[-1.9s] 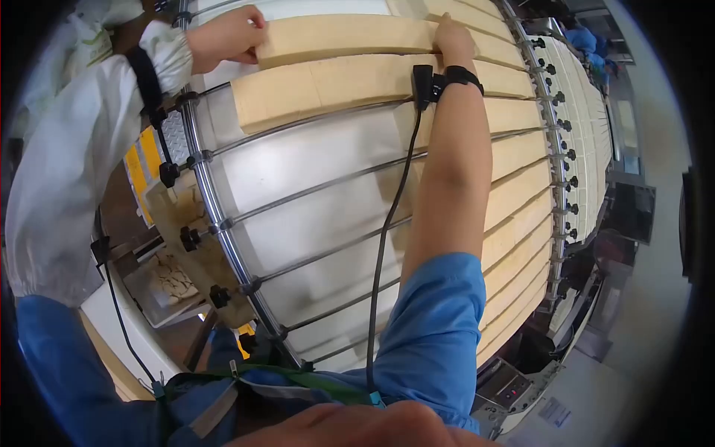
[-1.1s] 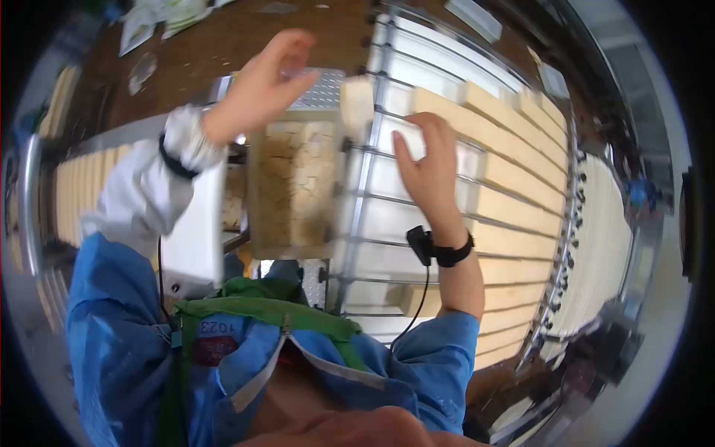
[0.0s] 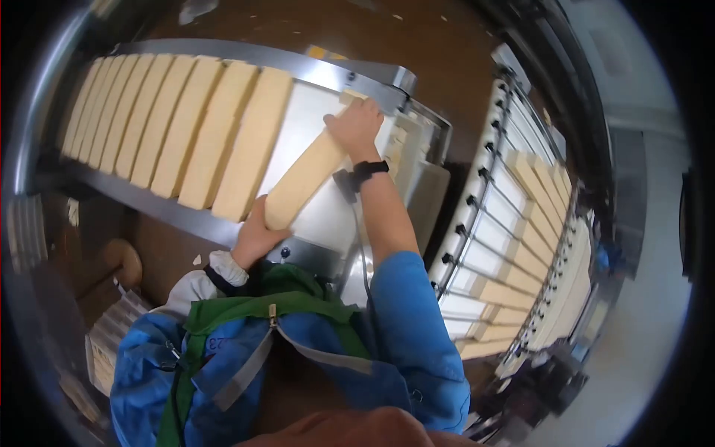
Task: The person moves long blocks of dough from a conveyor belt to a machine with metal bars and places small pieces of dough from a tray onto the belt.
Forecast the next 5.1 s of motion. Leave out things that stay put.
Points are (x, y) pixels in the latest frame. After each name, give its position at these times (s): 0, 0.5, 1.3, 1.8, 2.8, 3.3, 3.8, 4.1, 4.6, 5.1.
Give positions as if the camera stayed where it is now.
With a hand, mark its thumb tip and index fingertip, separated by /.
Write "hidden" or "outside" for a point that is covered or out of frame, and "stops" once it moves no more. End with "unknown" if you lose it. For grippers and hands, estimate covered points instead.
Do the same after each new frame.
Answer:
long dough block: (313, 168) (407, 182) (516, 191) stops
long dough block: (254, 143) (254, 143) (254, 143) (254, 143) (318, 166) (420, 195) (497, 206) (508, 214) stops
long dough block: (219, 134) (219, 134) (219, 134) (219, 134) (219, 134) (219, 134) (219, 134) (219, 134) (219, 134) (283, 166)
left hand: (288, 229)/(267, 190) (366, 203)/(366, 166) (510, 170)/(500, 158) (479, 176)/(473, 147) (294, 228)/(272, 194) (389, 208)/(392, 174) (503, 205)/(505, 177) (497, 193)/(498, 175) (353, 211)/(334, 176) (281, 232)/(256, 202)
right hand: (324, 120)/(354, 104) (447, 194)/(461, 174) (522, 179)/(529, 177) (499, 166)/(520, 165) (328, 123)/(356, 101) (457, 211)/(478, 192) (515, 213)/(529, 219) (506, 199)/(513, 190) (426, 155)/(445, 137) (286, 105)/(306, 89)

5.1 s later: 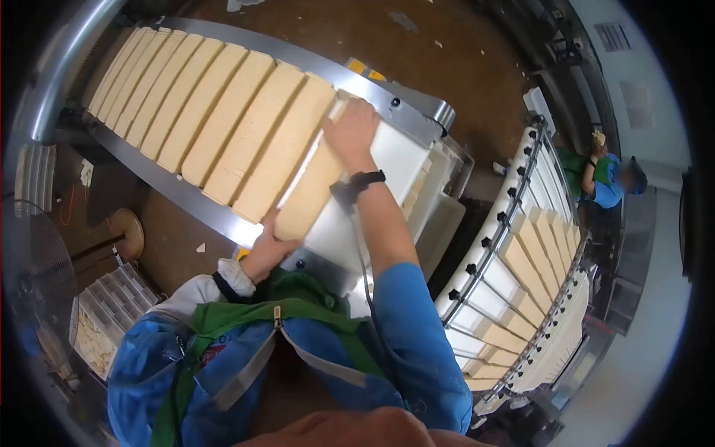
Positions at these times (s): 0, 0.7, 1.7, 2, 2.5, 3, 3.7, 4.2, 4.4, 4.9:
long dough block: (315, 179) (400, 216) (507, 281) stops
long dough block: (284, 149) (284, 149) (284, 149) (284, 149) (313, 180) (351, 200) (482, 295) (490, 300) (500, 296) (500, 296)
long dough block: (222, 125) (222, 125) (222, 125) (222, 125) (222, 125) (222, 125) (222, 125) (222, 125) (222, 125) (285, 152)
small dough piece: hidden hidden (495, 267) (476, 231) hidden hidden hidden hidden hidden hidden
left hand: (301, 244)/(280, 209) (358, 234)/(359, 202) (497, 263)/(503, 248) (441, 241)/(438, 217) (298, 243)/(273, 208) (318, 240)/(306, 201) (475, 310)/(489, 285) (480, 290)/(479, 283) (480, 289)/(479, 279) (272, 233)/(248, 208)
right hand: (328, 119)/(351, 106) (437, 223)/(450, 204) (495, 271)/(513, 268) (463, 231)/(484, 220) (322, 127)/(345, 105) (379, 178)/(397, 146) (495, 314)/(513, 300) (489, 322)/(503, 321) (487, 316)/(502, 313) (308, 115)/(325, 87)

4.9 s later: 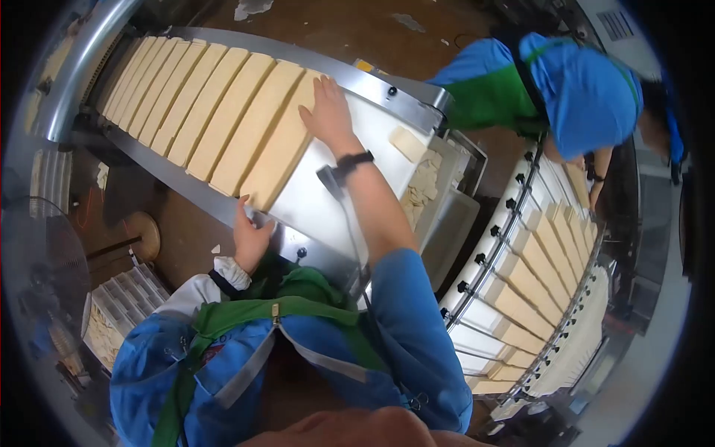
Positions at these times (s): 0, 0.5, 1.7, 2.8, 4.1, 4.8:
long dough block: (284, 143) (290, 148) (473, 343) (489, 347) (502, 349) (502, 349)
long dough block: (230, 116) (230, 116) hidden hidden (263, 140) (340, 183)
left hand: (271, 221)/(248, 197) (276, 208)/(257, 178) (455, 354)/(469, 334) (473, 339)/(478, 330) (254, 204)/(235, 180) (280, 209)/(280, 171)
right hand: (302, 106)/(317, 79) (300, 96)/(319, 84) (484, 355)/(505, 341) (503, 343)/(516, 348) (278, 100)/(298, 75) (366, 184)/(381, 164)

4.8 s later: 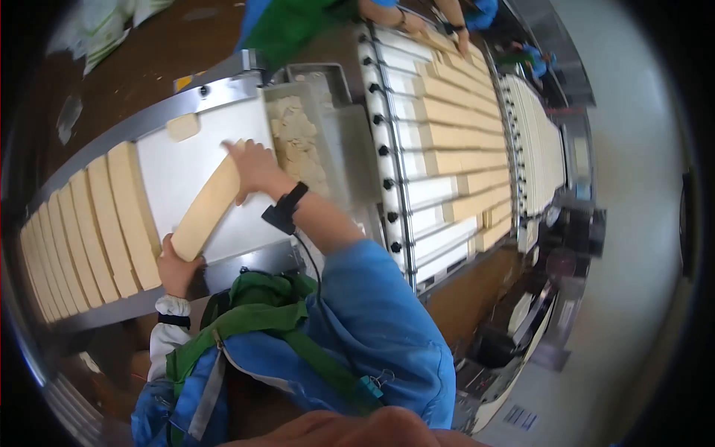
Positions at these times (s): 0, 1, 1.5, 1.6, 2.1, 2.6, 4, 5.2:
long dough block: (212, 201) (462, 197) (473, 196) (474, 196) (447, 190) (447, 190) (447, 190) hidden
long dough block: (107, 227) (107, 227) (107, 227) (107, 227) (107, 227) (137, 234) (262, 203) (464, 233)
small dough piece: hidden (420, 195) (399, 191) (386, 198) hidden hidden hidden hidden
left hand: (198, 258)/(173, 232) (425, 198)/(417, 174) (393, 195)/(384, 171) (360, 201)/(347, 177) (183, 296)/(159, 295) (163, 283)/(137, 277) (232, 246)/(205, 219) (436, 240)/(438, 222)
right hand: (237, 179)/(235, 154) (451, 186)/(462, 176) (416, 199)/(417, 183) (412, 197)/(418, 179) (171, 264)/(152, 244) (108, 193)/(109, 161) (299, 183)/(292, 163) (492, 206)/(495, 214)

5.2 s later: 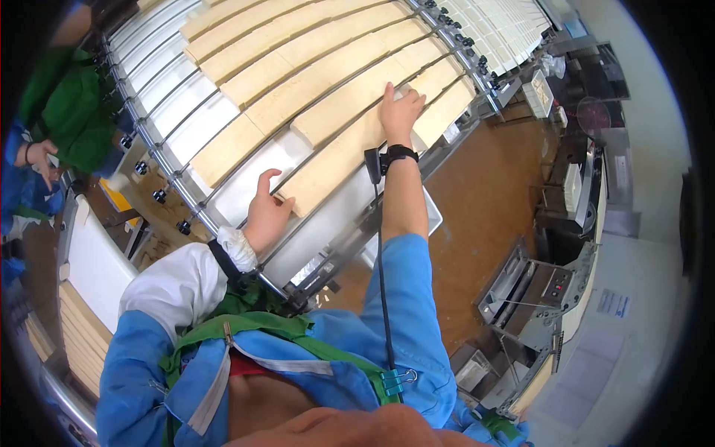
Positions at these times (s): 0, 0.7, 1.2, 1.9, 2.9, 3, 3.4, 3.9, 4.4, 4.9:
long dough block: (341, 160) (368, 126) stops
long dough block: hidden (89, 318) (89, 318) (94, 318) (142, 269) (203, 262) (321, 237) (351, 205) (369, 185) (378, 171)
small dough piece: (287, 202) (250, 225) hidden hidden hidden hidden hidden hidden hidden hidden
small dough piece: hidden hidden hidden hidden hidden hidden hidden (299, 251) (324, 228) (128, 235)
left hand: (288, 202)/(277, 175) (241, 226)/(231, 190) (126, 314)/(114, 311) (120, 342)/(113, 342) (135, 316)/(114, 291) (172, 324)/(150, 284) (284, 302)/(272, 264) (304, 253)/(296, 229) (313, 230)/(309, 205) (141, 272)/(118, 251)
right hand: (388, 85)/(413, 92) (319, 162)/(337, 120) (115, 249)/(98, 232) (74, 300)/(64, 284) (158, 240)/(139, 217) (238, 236)/(221, 199) (365, 213)/(357, 171) (389, 131)/(410, 132) (350, 206)/(366, 159) (273, 208)/(271, 162)

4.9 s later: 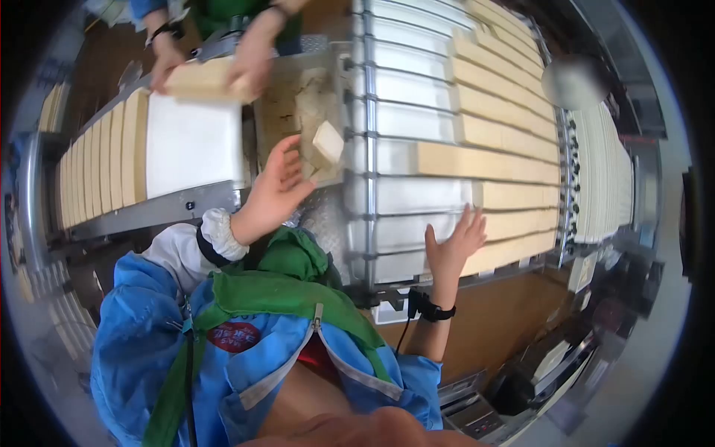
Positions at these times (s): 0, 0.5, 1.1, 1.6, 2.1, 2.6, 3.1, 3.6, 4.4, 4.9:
long dough block: (135, 148) (135, 148) (153, 154) (194, 139) (318, 146) (420, 198) (450, 193) (423, 189) stops
long dough block: (120, 154) (120, 154) (120, 154) (120, 154) (120, 154) (120, 154) (120, 154) (120, 154) (148, 148) (190, 144)
left hand: (311, 180)/(293, 139) (153, 199)/(135, 191) (147, 194)/(137, 186) (163, 186)/(154, 161) (251, 164)/(255, 128) (382, 223)/(382, 178) (377, 197)/(382, 170) (207, 163)/(186, 149) (152, 194)/(146, 184) (168, 182)/(157, 159)
right hand: (432, 228)/(468, 204) (148, 131)/(146, 109) (127, 119)/(134, 101) (189, 108)/(215, 83) (365, 148)/(377, 121) (463, 207)/(476, 178) (394, 199)/(400, 176) (290, 147)/(290, 123) (136, 116)/(143, 95) (209, 124)/(223, 95)

